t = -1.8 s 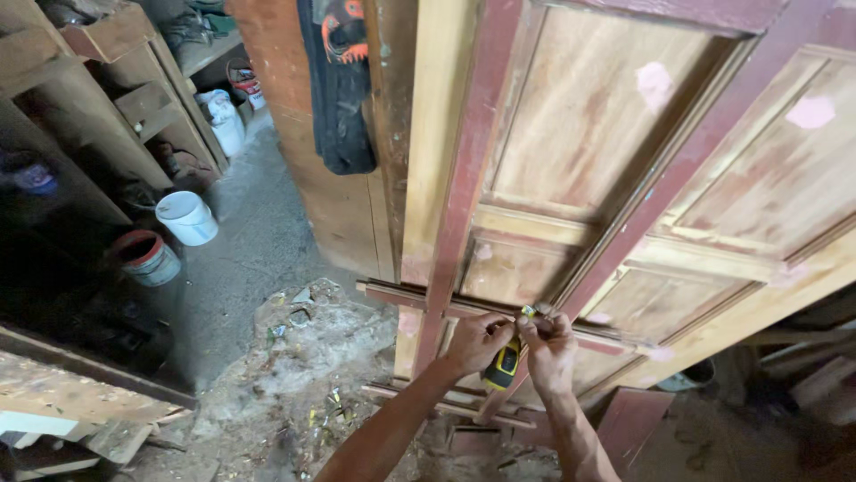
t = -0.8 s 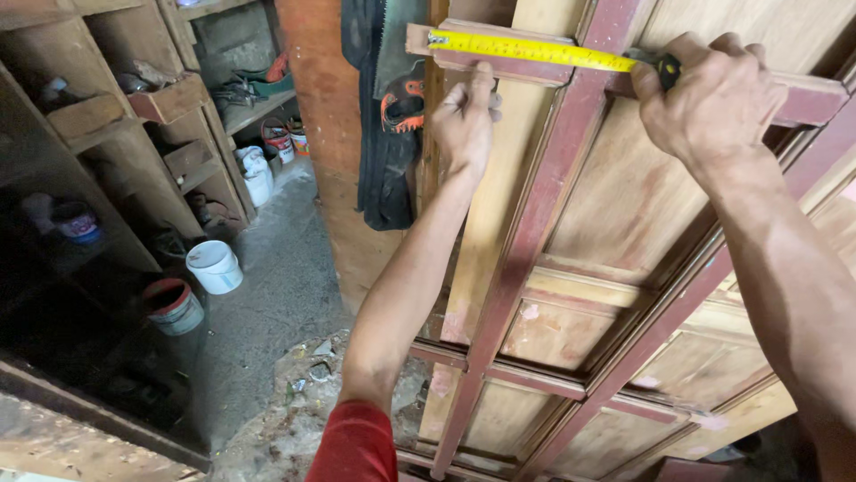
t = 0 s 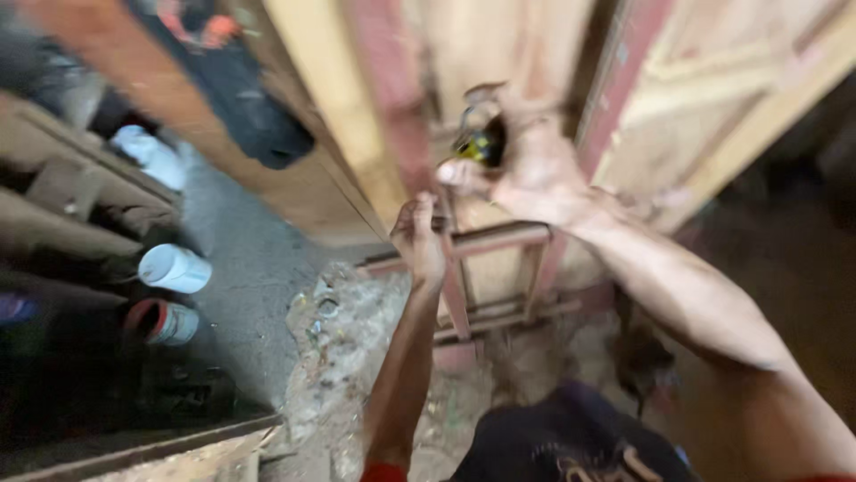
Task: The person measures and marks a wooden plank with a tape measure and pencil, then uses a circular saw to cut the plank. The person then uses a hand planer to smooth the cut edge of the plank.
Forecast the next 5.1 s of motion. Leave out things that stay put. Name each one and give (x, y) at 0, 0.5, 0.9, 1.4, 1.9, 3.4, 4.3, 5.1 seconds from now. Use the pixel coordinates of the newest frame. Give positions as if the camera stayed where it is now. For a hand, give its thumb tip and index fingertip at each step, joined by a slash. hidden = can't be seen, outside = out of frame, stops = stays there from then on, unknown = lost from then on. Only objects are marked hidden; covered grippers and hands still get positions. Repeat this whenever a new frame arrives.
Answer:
yellow and black tape measure: (481, 143) (663, 326) (753, 328) (724, 321) hidden outside stops
long maroon wooden panel: (560, 262) (560, 262) (560, 262) (820, 217) (819, 238) hidden hidden hidden
left hand: (423, 202)/(433, 206) (593, 326)/(589, 324) (766, 283)/(753, 274) (804, 191)/(798, 171) outside/(842, 250) outside outside outside
right hand: (441, 180)/(468, 105) (688, 304)/(686, 301) (798, 298)/(792, 304) (767, 291)/(768, 311) (805, 296)/(753, 291) outside unknown

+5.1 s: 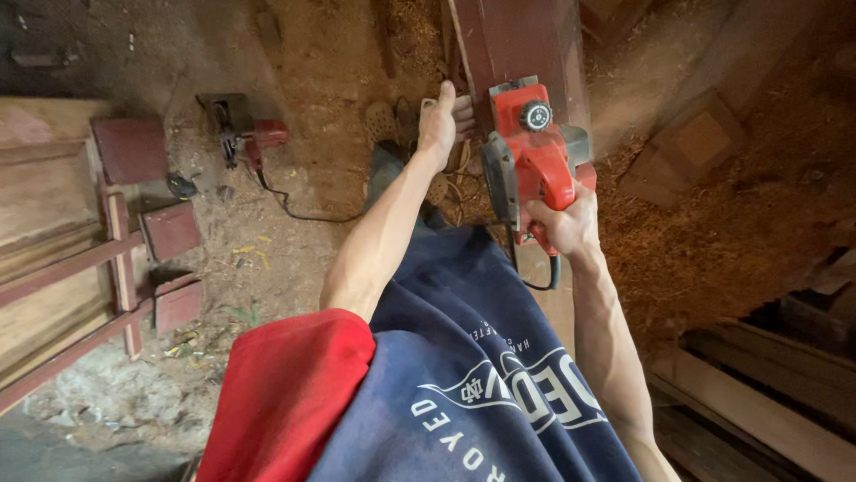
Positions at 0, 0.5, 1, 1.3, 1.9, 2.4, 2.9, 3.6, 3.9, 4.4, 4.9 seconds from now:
long maroon wooden panel: (515, 54) (519, 46) (511, 111) (516, 132) (508, 127) (484, 37) (473, 56) (499, 84) (491, 93) (501, 107) (493, 88)
red electric hand planer: (535, 163) (532, 149) (521, 115) (503, 118) (497, 93) (472, 23) (465, 45) outside outside (577, 248) (578, 203)
left hand: (446, 84)/(473, 99) (445, 90)/(475, 111) (440, 101)/(468, 111) (441, 114)/(468, 118) (454, 132)/(459, 116) (469, 143)/(455, 122) (470, 166)/(462, 154) (481, 185)/(463, 174) (467, 169)/(457, 156) (467, 66)/(429, 67) (471, 73)/(434, 77)
right hand: (533, 204)/(539, 200) (531, 181)/(534, 177) (519, 128)/(517, 114) (506, 105)/(512, 114) (498, 76)/(507, 75) (472, 36)/(471, 25) (467, 73)/(473, 63) outside outside (569, 288)/(572, 287) (572, 249)/(571, 227)

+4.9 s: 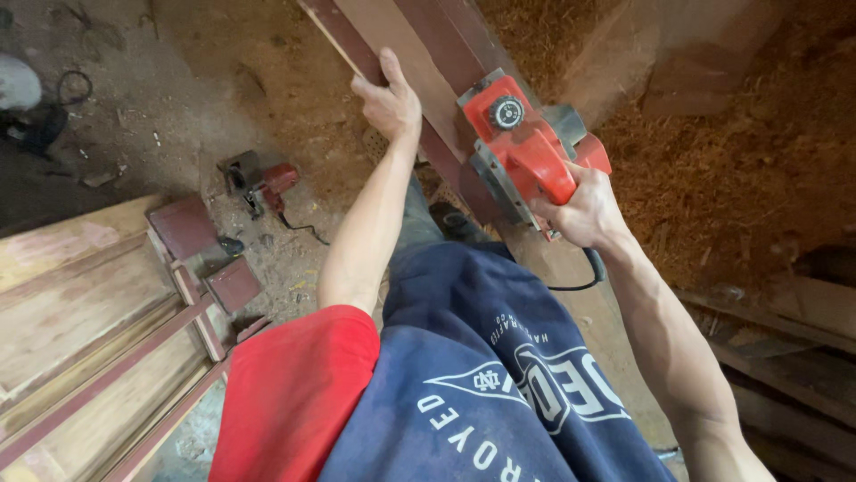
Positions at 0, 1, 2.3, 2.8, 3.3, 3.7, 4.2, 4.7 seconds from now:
long maroon wooden panel: (421, 60) (483, 116) (429, 73) (418, 43) (398, 27) (422, 56) (418, 52) (402, 54)
red electric hand planer: (528, 154) (454, 48) (514, 169) (489, 123) (395, 5) outside outside outside
left hand: (388, 55)/(361, 72) (401, 83)/(393, 86) (368, 59)/(365, 72) (364, 58)/(369, 66) (371, 64)/(365, 70) (422, 77)/(379, 83) (430, 71)/(382, 86) (415, 111)/(391, 110)
right hand: (537, 206)/(532, 182) (464, 54)/(469, 44) (523, 216)/(533, 214) (499, 165)/(512, 160) (400, 30)/(412, 30) outside outside outside

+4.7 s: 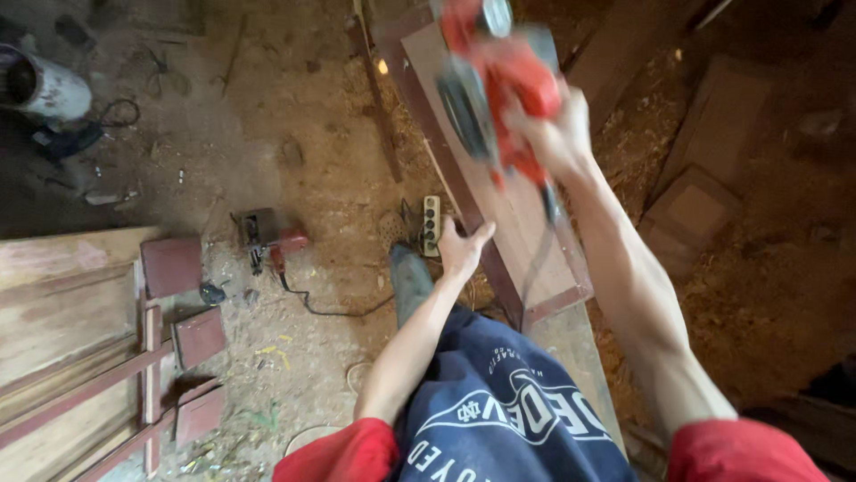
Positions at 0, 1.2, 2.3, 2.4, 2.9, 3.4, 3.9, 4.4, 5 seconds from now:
long maroon wooden panel: (492, 181) (532, 154) (548, 142) (547, 137) (555, 193) (565, 192) (533, 143) (535, 154) (546, 179)
red electric hand planer: (495, 94) (650, 283) (580, 214) (576, 203) (565, 174) (562, 157) (535, 121) (529, 118) (503, 61)
left hand: (495, 227)/(470, 220) (501, 187)/(496, 196) (491, 130)/(485, 127) (493, 134)/(489, 130) (491, 148)/(497, 140) (540, 225)/(533, 195) (560, 243)/(515, 201) (566, 223)/(512, 181) (568, 232)/(510, 206)
right hand: (512, 119)/(516, 93) (649, 317)/(653, 296) (582, 247)/(582, 239) (581, 239)/(578, 228) (567, 182)/(568, 164) (566, 156)/(575, 148) (538, 134)/(540, 126) (529, 130)/(531, 119) (494, 41)/(510, 48)

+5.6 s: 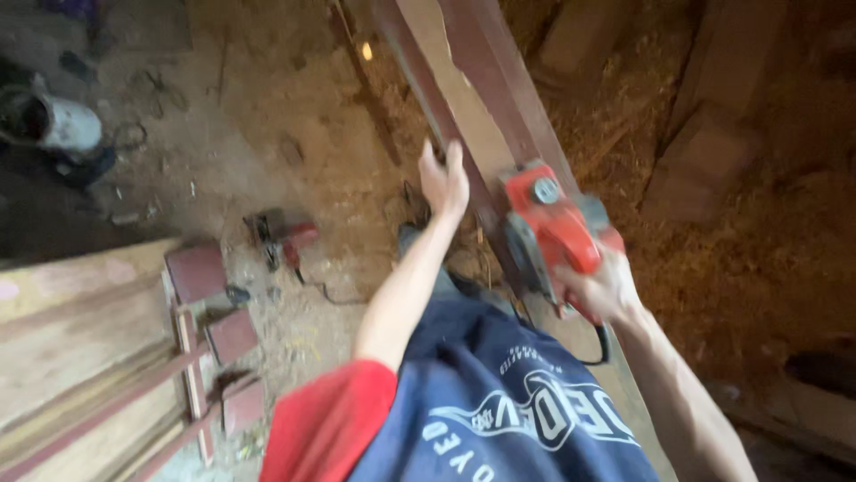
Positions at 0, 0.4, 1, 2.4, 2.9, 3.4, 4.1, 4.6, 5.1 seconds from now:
long maroon wooden panel: (475, 114) (503, 128) (473, 85) (454, 104) (472, 117) (454, 85) (448, 97) (455, 122) (450, 90)
red electric hand planer: (555, 238) (587, 243) (534, 154) outside outside (519, 181) (448, 42) (431, 35) (507, 204)
left hand: (455, 142)/(425, 137) (452, 95)/(417, 97) (444, 100)/(418, 101) (478, 140)/(411, 127) (449, 136)/(416, 131) (423, 120)/(407, 109) (431, 119)/(404, 104) (420, 130)/(402, 116) (403, 125)/(415, 123)
right hand: (558, 269)/(559, 254) (588, 286)/(590, 281) (543, 193)/(541, 179) outside outside (521, 211)/(525, 198) (448, 66)/(445, 45) (427, 51)/(427, 25) (508, 239)/(511, 226)

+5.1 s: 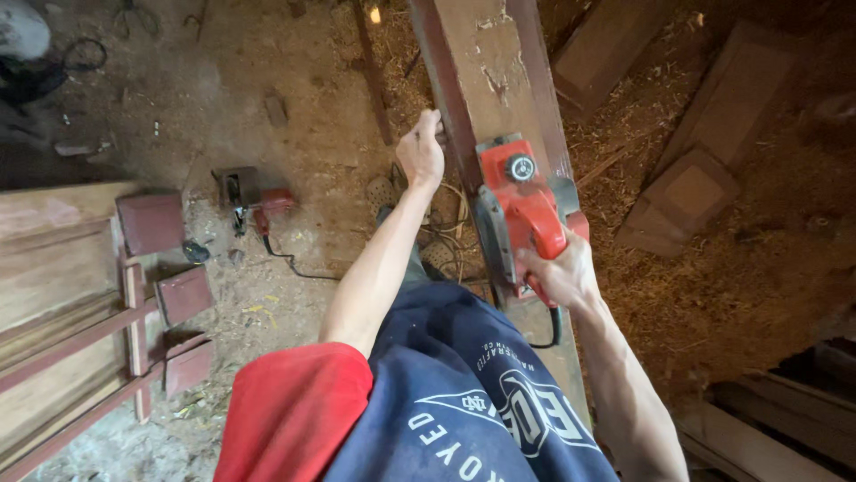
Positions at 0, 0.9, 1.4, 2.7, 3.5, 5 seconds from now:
long maroon wooden panel: (492, 87) (489, 118) (505, 144) (474, 106) (517, 110) hidden
red electric hand planer: (527, 217) (459, 20) hidden (504, 58) (565, 249) (281, 157)
left hand: (427, 112)/(437, 113) (460, 134)/(438, 105) (449, 133)/(434, 114) (447, 121)/(420, 104) (379, 210)/(375, 208) (270, 264)/(266, 260)
right hand: (522, 254)/(526, 240) (463, 2)/outside unknown

